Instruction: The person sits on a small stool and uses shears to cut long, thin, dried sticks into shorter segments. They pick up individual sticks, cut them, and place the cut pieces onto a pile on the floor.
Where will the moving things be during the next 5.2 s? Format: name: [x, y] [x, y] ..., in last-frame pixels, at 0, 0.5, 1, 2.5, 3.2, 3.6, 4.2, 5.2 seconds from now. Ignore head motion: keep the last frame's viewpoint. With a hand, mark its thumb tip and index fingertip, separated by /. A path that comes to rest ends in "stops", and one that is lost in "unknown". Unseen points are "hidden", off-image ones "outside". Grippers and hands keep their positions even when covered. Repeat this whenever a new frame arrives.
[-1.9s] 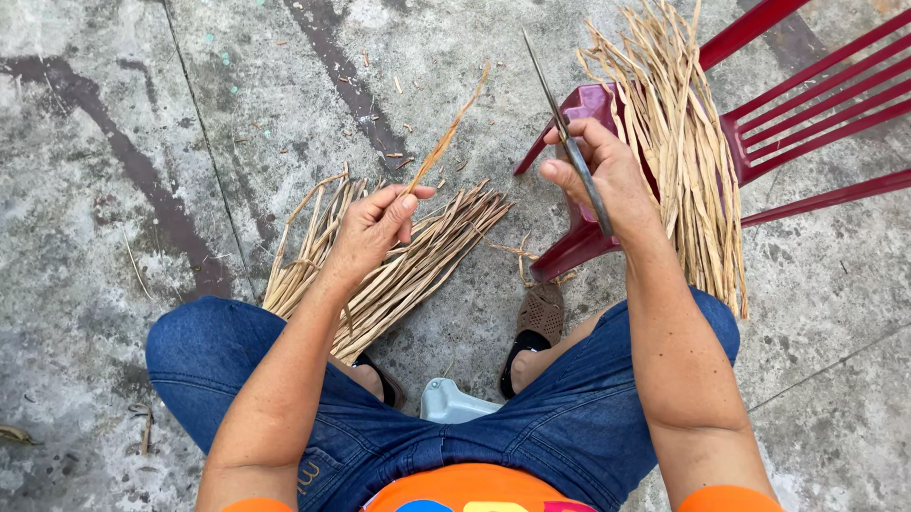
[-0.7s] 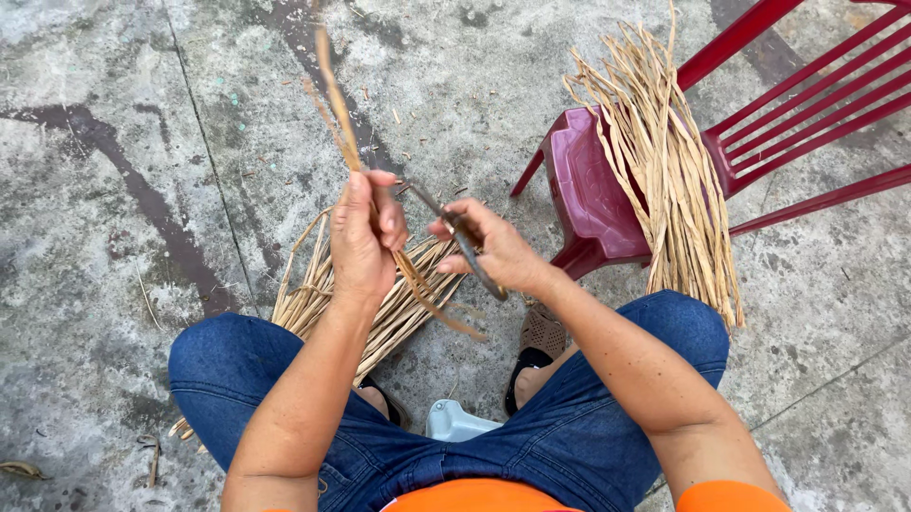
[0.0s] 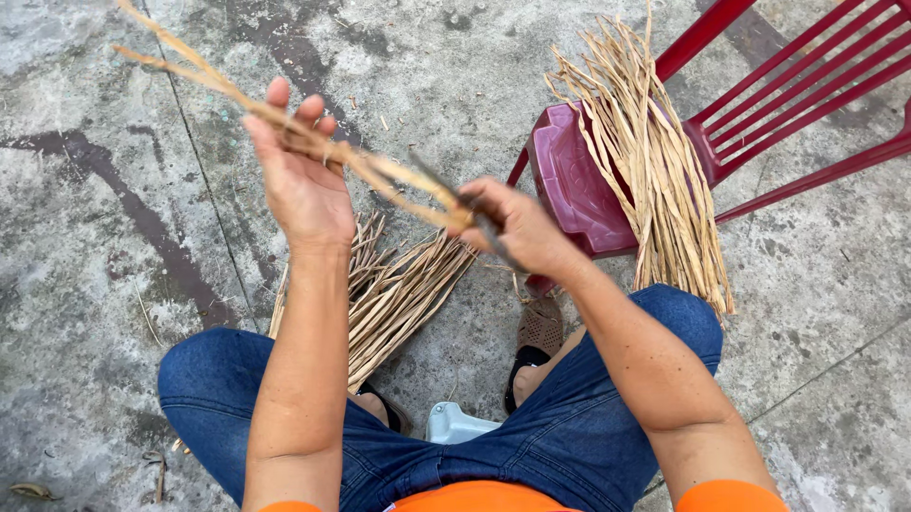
metal shears: [467, 208] [678, 106] [666, 115] [589, 137] [460, 204] [446, 230] [426, 261] [520, 167]
pair of dried stalks: [320, 142] [660, 114] hidden hidden hidden hidden hidden hidden
pair of dried stalks: hidden hidden hidden [343, 220] [428, 217] [423, 234] [404, 235] [373, 246]
left hand: [252, 129]/[283, 98] [395, 237]/[386, 227] [375, 313]/[364, 299] [334, 250]/[340, 237] [430, 278]/[434, 256] [413, 253]/[427, 237] [405, 244]/[414, 224] [367, 256]/[379, 248]
right hand: [458, 236]/[453, 202] [664, 130]/[684, 113] [647, 148]/[674, 117] [554, 162]/[569, 136] [433, 232]/[445, 206] [426, 253]/[432, 231] [414, 295]/[416, 243] [498, 199]/[509, 179]

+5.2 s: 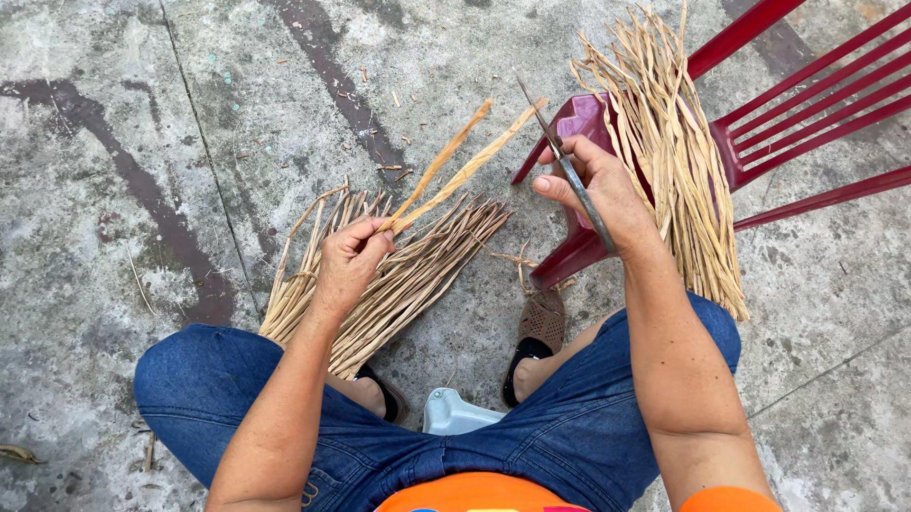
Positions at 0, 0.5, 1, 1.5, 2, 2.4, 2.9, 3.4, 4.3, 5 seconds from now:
metal shears: [558, 154] [551, 156] [538, 169] [472, 213] [488, 209] [688, 107] [853, 97] [737, 127] [691, 99] [523, 177]
pair of dried stalks: [391, 226] [393, 221] [396, 224] [317, 153] [398, 124] [674, 137] [820, 154] hidden hidden hidden
pair of dried stalks: hidden hidden hidden hidden hidden hidden hidden hidden [318, 287] [462, 199]
left hand: [385, 236]/[397, 228] [384, 232]/[393, 225] [391, 234]/[398, 226] [317, 157]/[326, 131] [352, 90]/[353, 50] [404, 115]/[398, 91] [396, 255]/[384, 242] [378, 292]/[370, 284] [365, 259]/[361, 254] [440, 247]/[454, 241]
right hand: [532, 186]/[544, 165] [526, 199]/[541, 164] [512, 200]/[523, 177] [446, 251]/[450, 203] [468, 237]/[479, 198] [669, 107]/[695, 92] [845, 80]/[877, 65] [711, 159]/[740, 150] [664, 130]/[688, 107] [493, 201]/[508, 179]

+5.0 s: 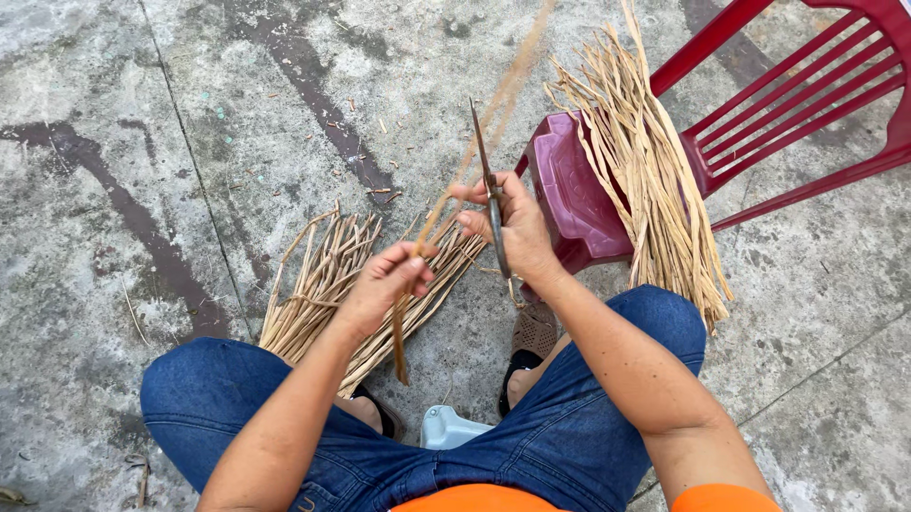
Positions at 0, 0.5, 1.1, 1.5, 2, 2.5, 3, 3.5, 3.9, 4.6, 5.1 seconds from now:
metal shears: [491, 188] [484, 193] [416, 270] [457, 212] [458, 227] [477, 191] [493, 176] [491, 181] [441, 240] [623, 121] [696, 135]
pair of dried stalks: [438, 213] [460, 222] [397, 240] [347, 221] [376, 234] [367, 229] [379, 242] [364, 219] [330, 193] [615, 151] hidden
left hand: [420, 260]/[433, 254] [443, 280]/[456, 265] [407, 224]/[420, 209] [360, 210]/[372, 197] [393, 235]/[407, 228] [384, 233]/[394, 226] [392, 248]/[399, 246] [376, 222]/[392, 214] [261, 146]/[288, 134] [355, 139]/[350, 118] [386, 292]/[372, 273]
right hand: [464, 213]/[478, 190] [458, 210]/[471, 193] [404, 293]/[409, 267] [433, 252]/[444, 214] [437, 255]/[448, 232] [453, 228]/[467, 203] [475, 217]/[487, 192] [467, 215]/[480, 189] [427, 282]/[428, 243] [589, 137]/[614, 118] [671, 159]/[703, 149]

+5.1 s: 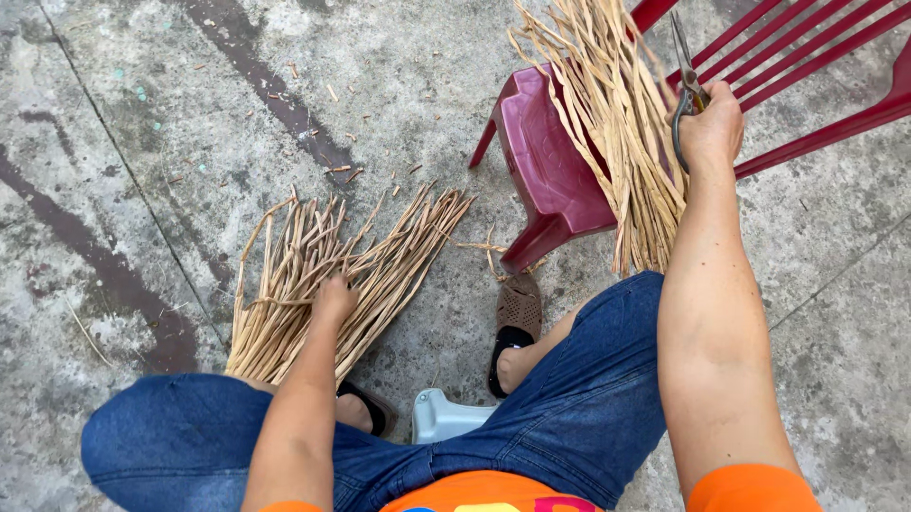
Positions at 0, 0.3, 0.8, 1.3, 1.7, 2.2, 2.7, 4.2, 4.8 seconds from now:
metal shears: [689, 81] [700, 55] [686, 45] [659, 45] [658, 43] [481, 138] [449, 165] [515, 107] [458, 154]
pair of dried stalks: hidden hidden hidden [258, 320] [234, 259] [400, 213] [412, 210] [332, 222] [354, 231]
left hand: [364, 285]/[345, 266] [351, 314]/[340, 292] [338, 292]/[329, 287] [305, 289]/[291, 290] [248, 263]/[254, 255] [384, 249]/[397, 239] [394, 248]/[413, 236] [335, 228]/[344, 211] [361, 241]/[362, 219]
right hand: [662, 111]/[696, 97] [670, 88]/[702, 70] [654, 82]/[678, 59] [628, 86]/[651, 60] [620, 77]/[645, 50] [446, 162]/[450, 140] [423, 199]/[423, 177] [481, 130]/[483, 109] [444, 205]/[453, 157]

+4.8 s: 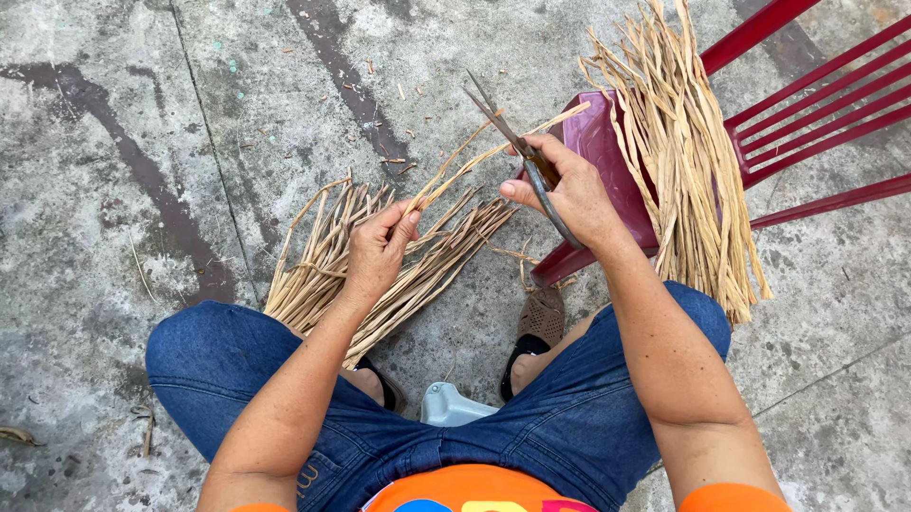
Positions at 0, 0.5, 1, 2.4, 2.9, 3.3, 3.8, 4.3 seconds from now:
metal shears: [522, 149] [584, 133] [579, 127] [707, 119] [771, 117] [738, 99] [717, 106] [710, 106]
pair of dried stalks: [413, 206] [396, 195] [387, 202] [690, 101] hidden hidden hidden hidden
left hand: [418, 215]/[421, 197] [399, 205]/[404, 189] [388, 212]/[394, 195] [402, 126]/[402, 108] [401, 265]/[387, 243] [388, 275]/[382, 273] [385, 281]/[382, 278] [398, 283]/[397, 275]
right hand: [501, 192]/[516, 152] [544, 151]/[562, 127] [551, 148]/[561, 128] [685, 132]/[708, 104] [733, 151]/[773, 142] [704, 134]/[733, 118] [687, 141]/[710, 120] [678, 140]/[700, 122]

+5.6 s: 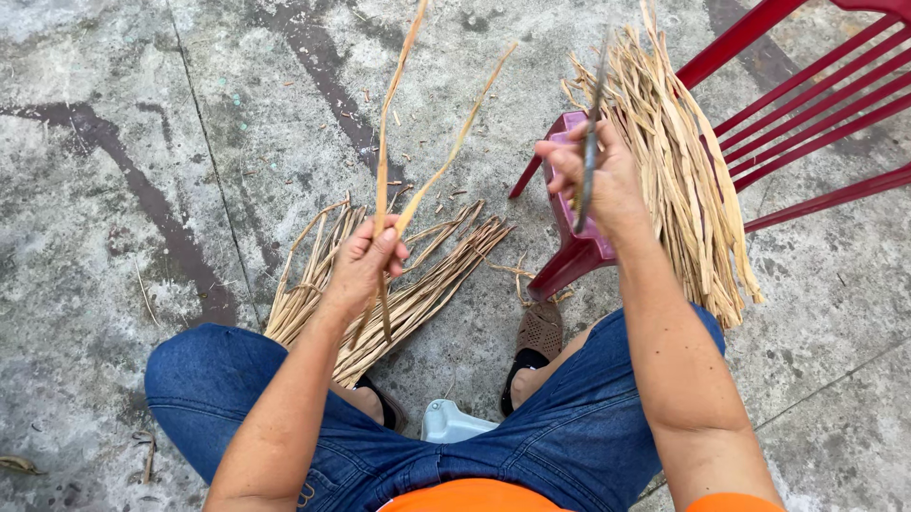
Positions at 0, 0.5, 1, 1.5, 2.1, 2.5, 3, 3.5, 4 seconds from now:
metal shears: [591, 135] [525, 156] [476, 198] [486, 190] [538, 162] [536, 169] [496, 187] [491, 188] [471, 215]
pair of dried stalks: [389, 216] [480, 218] [446, 230] [441, 235] [401, 227] [399, 228] [410, 232] [371, 209] [378, 150]
left hand: [392, 231]/[403, 225] [463, 275]/[473, 254] [450, 253]/[447, 213] [435, 247]/[451, 234] [394, 235]/[412, 228] [393, 235]/[412, 229] [406, 240]/[421, 232] [369, 210]/[388, 210] [308, 106]/[339, 93]
right hand: [555, 147]/[571, 138] [480, 190]/[498, 177] [450, 226]/[460, 202] [456, 223]/[466, 196] [511, 198]/[517, 171] [507, 196]/[514, 180] [483, 234]/[490, 200] [464, 224]/[476, 198] [450, 246]/[454, 218]

